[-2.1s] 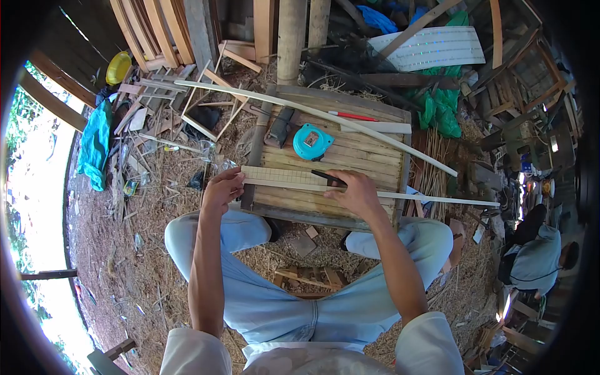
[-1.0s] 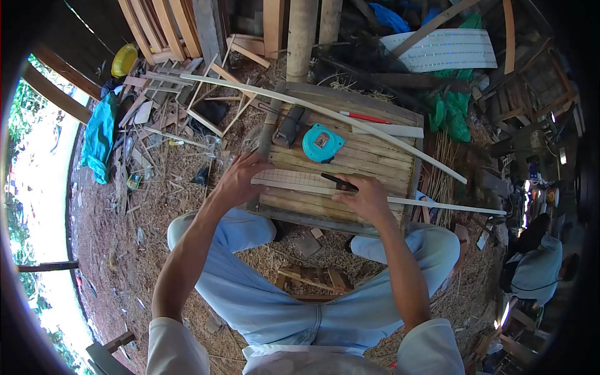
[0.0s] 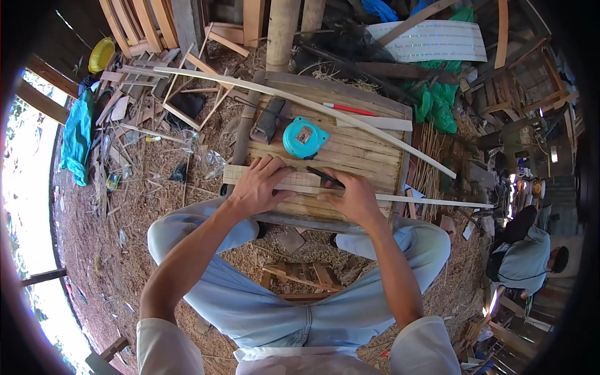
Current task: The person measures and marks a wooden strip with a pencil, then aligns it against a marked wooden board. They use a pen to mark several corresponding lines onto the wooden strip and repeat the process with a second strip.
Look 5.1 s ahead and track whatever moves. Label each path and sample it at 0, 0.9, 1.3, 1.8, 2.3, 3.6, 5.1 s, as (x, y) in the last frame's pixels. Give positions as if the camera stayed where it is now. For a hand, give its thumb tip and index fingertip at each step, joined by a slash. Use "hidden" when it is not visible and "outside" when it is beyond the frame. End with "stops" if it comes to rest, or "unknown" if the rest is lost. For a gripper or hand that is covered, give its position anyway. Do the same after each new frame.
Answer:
black pen: (325, 176) (338, 168) (338, 168) (387, 167) (357, 196) (359, 207) (361, 204)
long thin pale wooden strip: (378, 197) (380, 200) (378, 200) (361, 198) (379, 198) stops
right hand: (319, 195)/(324, 168) (322, 191)/(325, 175) (319, 191)/(323, 175) (365, 152)/(354, 163) (332, 185)/(330, 178) (329, 199)/(340, 197) (329, 197)/(340, 196)

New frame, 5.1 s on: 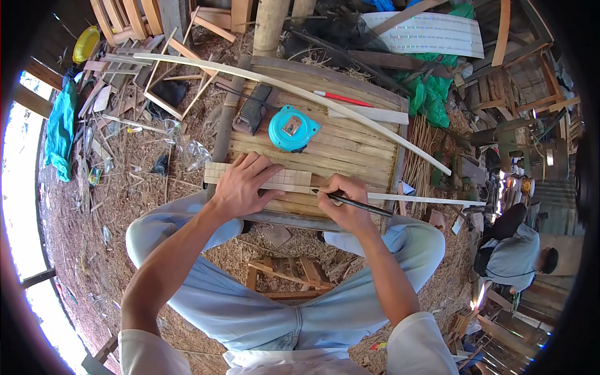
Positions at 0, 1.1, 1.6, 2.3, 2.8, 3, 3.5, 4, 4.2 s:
black pen: (353, 202) (341, 192) (317, 198) (351, 186) (350, 202) stops
right hand: (319, 195)/(331, 193) (308, 181)/(316, 170) (304, 189)/(319, 173) (328, 175)/(319, 176) (315, 192)/(324, 191) (314, 195)/(323, 191) (313, 195)/(322, 190) (314, 191)/(325, 189) (314, 189)/(325, 187)

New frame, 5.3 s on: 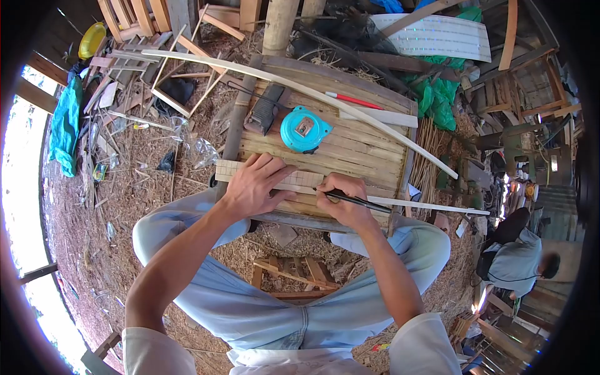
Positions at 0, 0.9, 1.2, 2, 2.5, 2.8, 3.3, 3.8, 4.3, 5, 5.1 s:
black pen: (353, 200) (359, 198) (351, 200) (351, 198) (345, 200) (344, 200) (344, 200) (345, 200) (337, 202) stops
long thin pale wooden strip: (370, 199) (373, 200) (368, 198) (368, 199) (363, 198) (362, 199) (362, 198) (364, 199) (358, 197) stops
right hand: (318, 194)/(326, 190) (320, 189)/(330, 187) (315, 193)/(325, 191) (315, 192)/(324, 189) (310, 195)/(316, 189) (309, 194)/(316, 189) (309, 194)/(316, 188) (307, 189)/(319, 188) (302, 192)/(312, 190) stops

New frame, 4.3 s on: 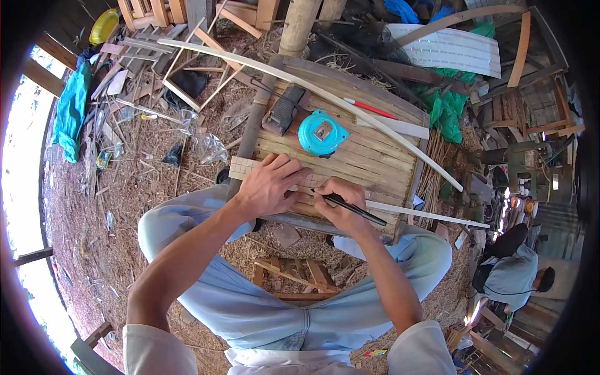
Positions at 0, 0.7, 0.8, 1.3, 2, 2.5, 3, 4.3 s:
black pen: (350, 207) (352, 206) (350, 206) (345, 206) (346, 205) (333, 197) (325, 206) (328, 206)
left hand: (296, 195)/(307, 170) (293, 196)/(307, 169) (292, 196)/(307, 170) (293, 198)/(307, 170) (292, 198)/(306, 170) (300, 195)/(307, 170) (301, 196)/(308, 169) (286, 190)/(291, 163)
right hand: (316, 195)/(325, 193) (317, 194)/(327, 193) (315, 193)/(325, 193) (310, 193)/(319, 191) (311, 192)/(320, 191) (322, 197)/(322, 166) (327, 199)/(322, 170) (324, 193)/(324, 167)

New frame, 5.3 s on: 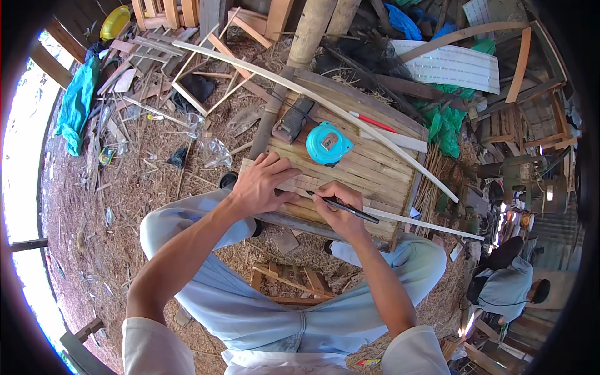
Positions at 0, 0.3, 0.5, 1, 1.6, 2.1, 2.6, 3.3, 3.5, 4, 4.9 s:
black pen: (344, 207) (344, 207) (344, 207) (341, 207) (339, 207) (338, 207) (336, 204) (334, 205) (337, 203) (332, 202) (330, 202)
right hand: (315, 195)/(320, 193) (314, 195)/(320, 193) (314, 196)/(320, 193) (312, 194)/(318, 193) (309, 194)/(315, 192) (310, 195)/(315, 192) (307, 193)/(312, 190) (304, 193)/(310, 191) (306, 192)/(310, 189) (300, 191)/(305, 189) (299, 192)/(305, 189)

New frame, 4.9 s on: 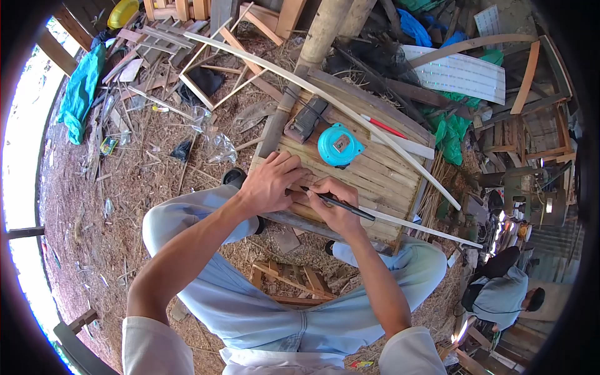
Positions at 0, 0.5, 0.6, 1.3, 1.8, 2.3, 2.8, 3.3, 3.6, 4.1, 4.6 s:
black pen: (339, 203) (340, 203) (339, 203) (352, 208) (361, 205) (375, 204) (359, 207) stops
short wooden board marked with lines: (305, 181) (305, 181) (305, 181) (319, 190) (327, 189) (330, 188) (327, 185) stops
long thin pale wooden strip: (365, 210) (365, 210) (365, 210) (388, 221) (394, 221) (404, 221) (384, 212) (383, 213) (383, 213) (394, 216) (393, 216)
left hand: (295, 195)/(305, 174) (297, 195)/(305, 174) (297, 196)/(306, 173) (313, 203)/(321, 179) (311, 200)/(321, 177) (309, 198)/(319, 176) stops
right hand: (309, 192)/(315, 190) (309, 192)/(315, 190) (309, 192)/(315, 190) (335, 208)/(345, 182) (340, 209)/(352, 185) (352, 200)/(362, 178) (330, 199)/(333, 197) (331, 199)/(336, 197) (331, 199)/(337, 197) (327, 195)/(332, 193) (328, 196)/(332, 194)

